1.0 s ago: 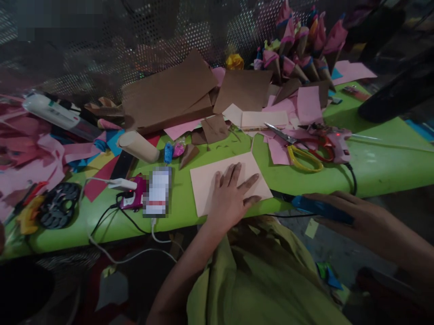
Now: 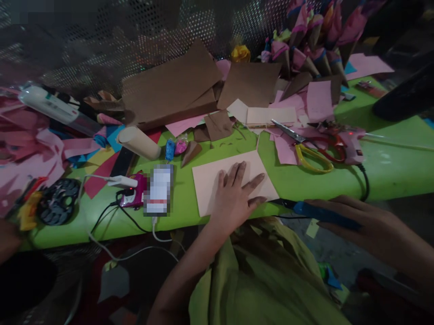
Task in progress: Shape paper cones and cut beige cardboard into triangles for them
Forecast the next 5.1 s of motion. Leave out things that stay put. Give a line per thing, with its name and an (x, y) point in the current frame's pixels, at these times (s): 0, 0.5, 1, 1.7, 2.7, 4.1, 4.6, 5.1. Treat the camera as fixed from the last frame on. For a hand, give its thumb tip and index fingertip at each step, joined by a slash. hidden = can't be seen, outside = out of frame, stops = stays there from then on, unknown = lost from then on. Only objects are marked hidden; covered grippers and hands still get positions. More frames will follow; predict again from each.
blue utility knife: (317, 212) (300, 217) (295, 220) (271, 215) (236, 231) hidden hidden hidden
folded beige cardboard sheet: (235, 182) (236, 184) (237, 182) (237, 177) (237, 178) (223, 129) (230, 134) (222, 133)
flat beige cardboard square: hidden hidden hidden hidden hidden hidden (246, 110) (257, 113)
left hand: (263, 197)/(263, 173) (254, 188)/(257, 166) (242, 200)/(245, 178) (239, 190)/(241, 169) (223, 188)/(229, 170) (210, 142)/(203, 135) (208, 138)/(210, 146) (192, 137)/(197, 139)
right hand: (322, 219)/(305, 203) (302, 223)/(287, 207) (298, 227)/(285, 211) (270, 221)/(262, 205) (241, 236)/(229, 223) (255, 104)/(258, 98) (248, 121)/(251, 124) (262, 112)/(267, 115)

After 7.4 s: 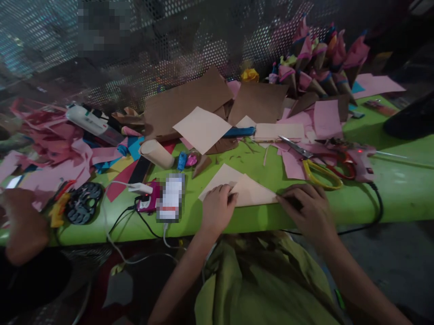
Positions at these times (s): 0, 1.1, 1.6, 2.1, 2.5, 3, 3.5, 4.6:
left hand: (233, 195)/(232, 196) (228, 193)/(229, 194) (230, 191)/(234, 179) (247, 197)/(250, 182) (245, 196)/(248, 181) (258, 208)/(267, 195) (267, 218)/(272, 195) (267, 222)/(269, 195)
right hand: (278, 196)/(282, 201) (278, 193)/(282, 202) (276, 192)/(282, 201) (276, 192)/(281, 200) (276, 192)/(281, 200) (276, 191)/(281, 199) (297, 208)/(283, 200) (292, 212)/(278, 194)

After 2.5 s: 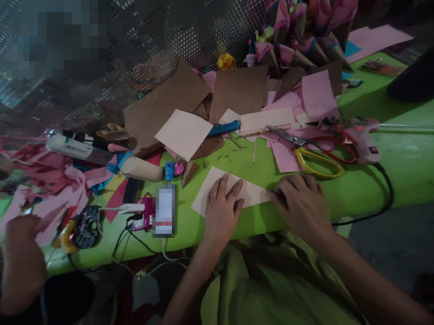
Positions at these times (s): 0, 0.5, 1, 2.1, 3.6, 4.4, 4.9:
folded beige cardboard sheet: (228, 192) (227, 193) (230, 194) (229, 194) (227, 195) (230, 197) (238, 197)
left hand: (240, 198)/(241, 181) (254, 210)/(262, 194) (264, 219)/(267, 193) (265, 223)/(264, 193) (224, 237)/(221, 210) (218, 227)/(217, 211) (223, 223)/(219, 207)
right hand: (270, 190)/(277, 197) (269, 189)/(277, 196) (293, 206)/(277, 200) (290, 209)/(272, 193) (275, 219)/(259, 207) (243, 199)/(238, 183) (233, 186)/(225, 174)

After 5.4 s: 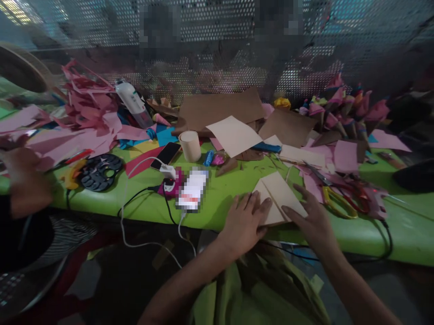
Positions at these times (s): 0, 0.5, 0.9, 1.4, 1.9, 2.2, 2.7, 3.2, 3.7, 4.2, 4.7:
folded beige cardboard sheet: (277, 199) (276, 210) (271, 216) (271, 218) (266, 205) stops
left hand: (269, 228)/(269, 200) (250, 211)/(265, 208) (247, 216)/(261, 209) (250, 244)/(255, 218) (251, 216)/(252, 217) (249, 209)/(248, 214) (247, 208)/(247, 204) (278, 240)/(277, 212) (274, 242)/(275, 213) (262, 238)/(264, 212) (254, 227)/(256, 207)
right hand: (282, 203)/(290, 186) (304, 234)/(288, 216) (296, 245)/(285, 219) (306, 235)/(291, 224) (295, 215)/(294, 219) (294, 211)/(294, 218) (290, 212)/(292, 208) (289, 210)/(289, 205) (295, 225)/(287, 210) (295, 235)/(288, 220) (285, 215)/(280, 193)

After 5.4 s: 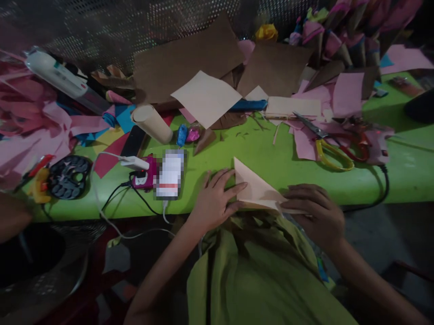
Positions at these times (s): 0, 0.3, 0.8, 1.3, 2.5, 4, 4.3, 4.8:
blue utility knife: (248, 105) (248, 105) (248, 105) (248, 105) (238, 110) (331, 182) (325, 189) (326, 195)
folded beige cardboard sheet: (256, 190) (260, 198) (258, 195) (251, 188) (245, 178) (248, 175) (247, 180) (247, 180)
left hand: (242, 202)/(245, 183) (236, 203)/(238, 177) (232, 209)/(244, 178) (251, 215)/(251, 192) (237, 190)/(238, 188) (232, 184)/(233, 184) (231, 200)/(236, 200) (232, 200)/(237, 202)
right hand: (288, 203)/(280, 207) (294, 212)/(286, 217) (290, 212)/(284, 215) (288, 192)/(282, 194) (242, 114)/(242, 106) (335, 188)/(322, 175) (331, 194)/(311, 182) (331, 196)/(309, 184)

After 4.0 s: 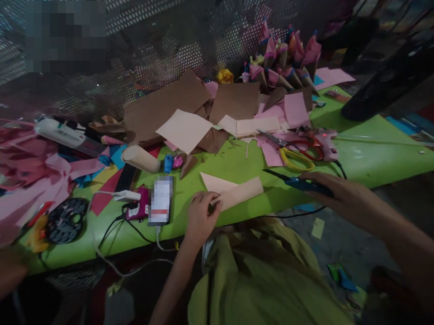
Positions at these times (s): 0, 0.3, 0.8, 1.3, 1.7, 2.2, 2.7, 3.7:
blue utility knife: (300, 184) (297, 192) (299, 196) (299, 200) (298, 203) (298, 206) (293, 211) (282, 214)
left hand: (218, 201)/(219, 201) (220, 216)/(225, 216) (220, 217)/(225, 218) (215, 196)/(217, 198) (220, 196)/(231, 188) (251, 224)/(254, 198) (254, 225)/(254, 198) (239, 212)/(248, 193)
right hand: (305, 189)/(295, 179) (303, 195)/(288, 186) (304, 197)/(287, 189) (299, 207)/(284, 194) (303, 206)/(282, 196) (302, 211)/(282, 197) (298, 217)/(280, 202) (287, 221)/(271, 204)

